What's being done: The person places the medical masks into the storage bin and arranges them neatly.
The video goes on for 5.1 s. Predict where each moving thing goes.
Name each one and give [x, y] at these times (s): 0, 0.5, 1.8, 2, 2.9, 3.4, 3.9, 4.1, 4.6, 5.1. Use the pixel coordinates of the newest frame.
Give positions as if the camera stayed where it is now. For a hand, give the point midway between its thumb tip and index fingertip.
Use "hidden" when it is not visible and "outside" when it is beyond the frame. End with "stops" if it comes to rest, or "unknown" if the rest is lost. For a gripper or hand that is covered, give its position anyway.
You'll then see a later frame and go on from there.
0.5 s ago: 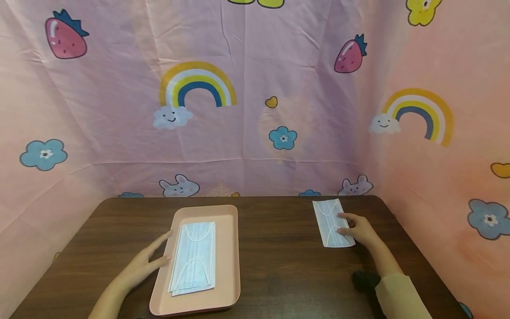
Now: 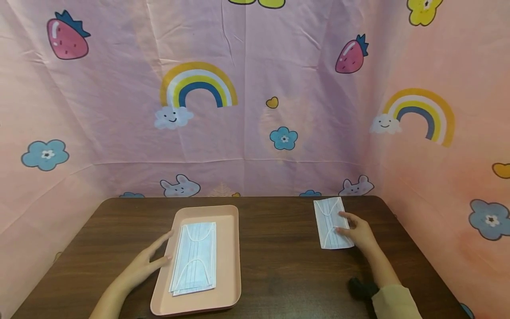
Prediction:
light blue medical mask: [334, 223] [332, 219] [295, 214] [285, 216] [240, 231] [223, 241] [204, 247] [199, 248] [192, 248] [192, 253]
right hand: [329, 220] [328, 217] [294, 215] [283, 217] [238, 229] [219, 237] [202, 242] [196, 242] [189, 240] [190, 245]

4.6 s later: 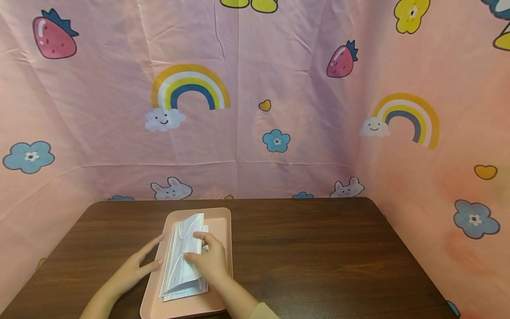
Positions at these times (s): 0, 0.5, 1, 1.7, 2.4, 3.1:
right hand: [181, 244] [182, 249] [185, 254] [187, 258] [188, 253] [202, 243]

